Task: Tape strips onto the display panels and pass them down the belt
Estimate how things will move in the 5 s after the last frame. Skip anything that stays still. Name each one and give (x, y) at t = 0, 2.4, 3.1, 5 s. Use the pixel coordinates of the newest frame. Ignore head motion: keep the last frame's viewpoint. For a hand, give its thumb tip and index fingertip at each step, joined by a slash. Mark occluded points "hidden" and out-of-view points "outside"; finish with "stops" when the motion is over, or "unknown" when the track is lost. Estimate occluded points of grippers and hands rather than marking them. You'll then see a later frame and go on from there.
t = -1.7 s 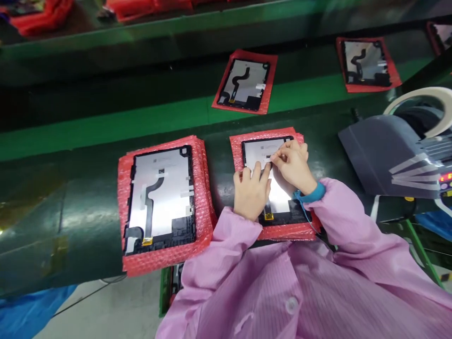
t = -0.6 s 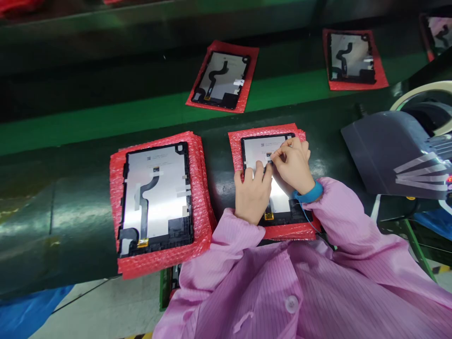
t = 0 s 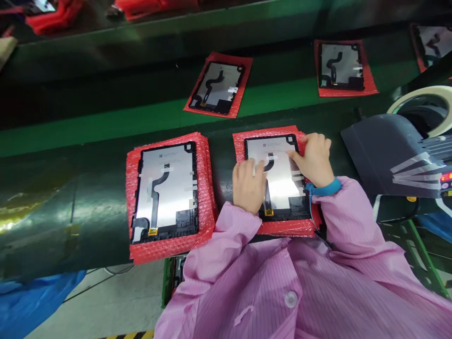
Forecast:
display panel on red bubble wrap: (275, 179) (181, 211) stops
display panel on red bubble wrap: (218, 87) (182, 46) hidden (337, 196)
display panel on red bubble wrap: (343, 67) (301, 70) (306, 63) hidden
left hand: (260, 174)/(258, 163) (152, 71)/(150, 62) outside unknown
right hand: (288, 149)/(299, 148) (302, 91)/(316, 91) (316, 84)/(323, 78) (346, 202)/(332, 198)

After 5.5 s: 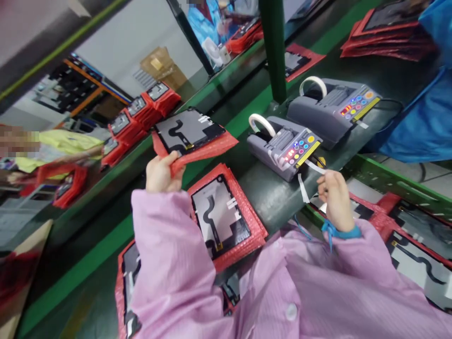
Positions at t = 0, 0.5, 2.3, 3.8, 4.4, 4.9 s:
display panel on red bubble wrap: (191, 133) (211, 215) (220, 209) (220, 209) (223, 208) (175, 238)
left hand: (181, 154)/(172, 155) (208, 245)/(203, 240) (215, 216)/(209, 205) (218, 212)/(212, 201) (197, 228)/(200, 225) (125, 271)/(127, 262)

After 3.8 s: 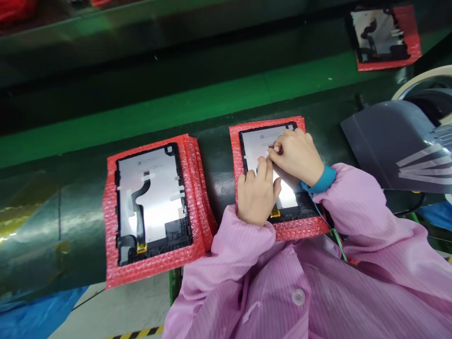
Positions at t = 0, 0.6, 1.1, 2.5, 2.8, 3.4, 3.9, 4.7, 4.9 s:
display panel on red bubble wrap: (275, 174) (276, 174) (212, 182) (146, 197) stops
display panel on red bubble wrap: (380, 36) (380, 36) (380, 36) hidden (318, 31) (273, 169) (274, 173) stops
left hand: (277, 178)/(269, 159) (242, 183)/(241, 179) (156, 207)/(147, 188) unknown
right hand: (268, 147)/(277, 155) (304, 165)/(308, 172) (312, 170)/(305, 167) (322, 164)/(316, 167) (341, 153)/(330, 151) (320, 186)/(313, 158) (361, 218)/(365, 193) (253, 174)/(264, 170) (246, 169)/(257, 168)

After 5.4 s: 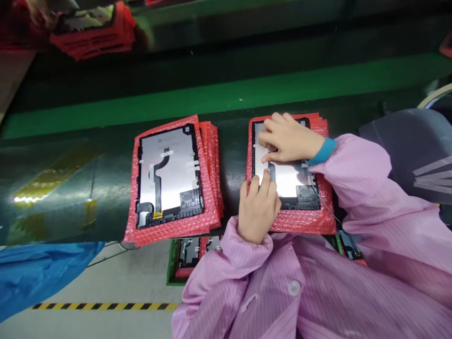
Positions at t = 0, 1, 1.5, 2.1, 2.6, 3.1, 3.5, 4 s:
display panel on red bubble wrap: (285, 165) (285, 165) (285, 165) (285, 165) (285, 165) (285, 165) (285, 165) (278, 170)
left hand: (275, 191)/(273, 187) (289, 182)/(282, 159) (294, 177)/(281, 152) (296, 175)/(283, 152) (294, 175)/(283, 152) (294, 176)/(283, 152) (286, 170)/(278, 152) (255, 170)/(248, 164)
right hand: (258, 154)/(264, 146) outside (291, 141)/(295, 150) (284, 142)/(287, 149) (285, 137)/(287, 144) (285, 142)/(286, 148) (297, 135)/(312, 138) (304, 170)/(304, 167)

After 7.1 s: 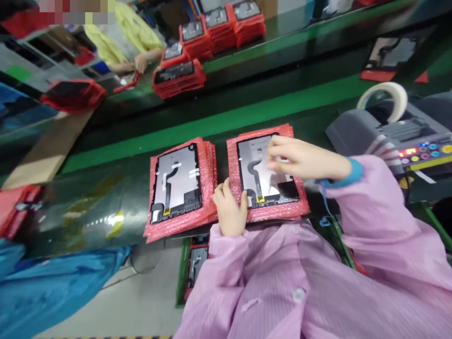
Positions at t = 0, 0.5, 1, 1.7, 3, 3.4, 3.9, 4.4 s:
white tape strip: (268, 169) (250, 168) hidden hidden hidden hidden hidden hidden
white tape strip: hidden hidden hidden hidden (424, 160) (261, 154) stops
left hand: (244, 191)/(234, 179) (247, 194)/(251, 176) (244, 194)/(251, 180) (268, 183)/(254, 168) (267, 182)/(256, 167) (272, 176)/(258, 159) stops
right hand: (265, 166)/(273, 170) (247, 170)/(251, 171) (241, 148)/(245, 138) (420, 218)/(404, 222) (430, 159)/(425, 167) (263, 149)/(265, 154) (261, 148)/(264, 155) (261, 149)/(273, 146)

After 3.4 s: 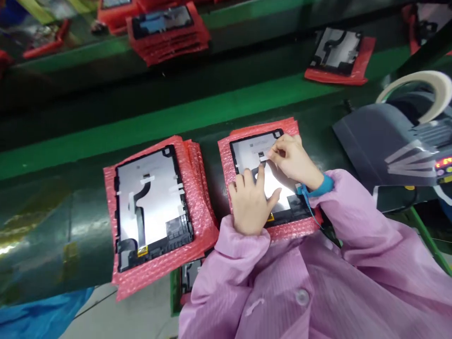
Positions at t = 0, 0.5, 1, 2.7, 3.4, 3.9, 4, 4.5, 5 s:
display panel on red bubble wrap: (270, 179) (270, 179) (270, 179) (150, 211) (153, 199) stops
display panel on red bubble wrap: (337, 52) (337, 52) (337, 52) (337, 52) (296, 55) (265, 58) (255, 75) (248, 162) (258, 168)
left hand: (280, 187)/(260, 165) (279, 184)/(261, 166) (277, 185)/(260, 167) (129, 190)/(125, 180) unknown
right hand: (267, 152)/(268, 158) (263, 151)/(265, 159) (263, 151)/(277, 146) (398, 202)/(393, 207) (322, 141)/(312, 142) (332, 134)/(322, 131) (341, 130)/(327, 127) (294, 172)/(291, 169) (314, 190)/(305, 171)

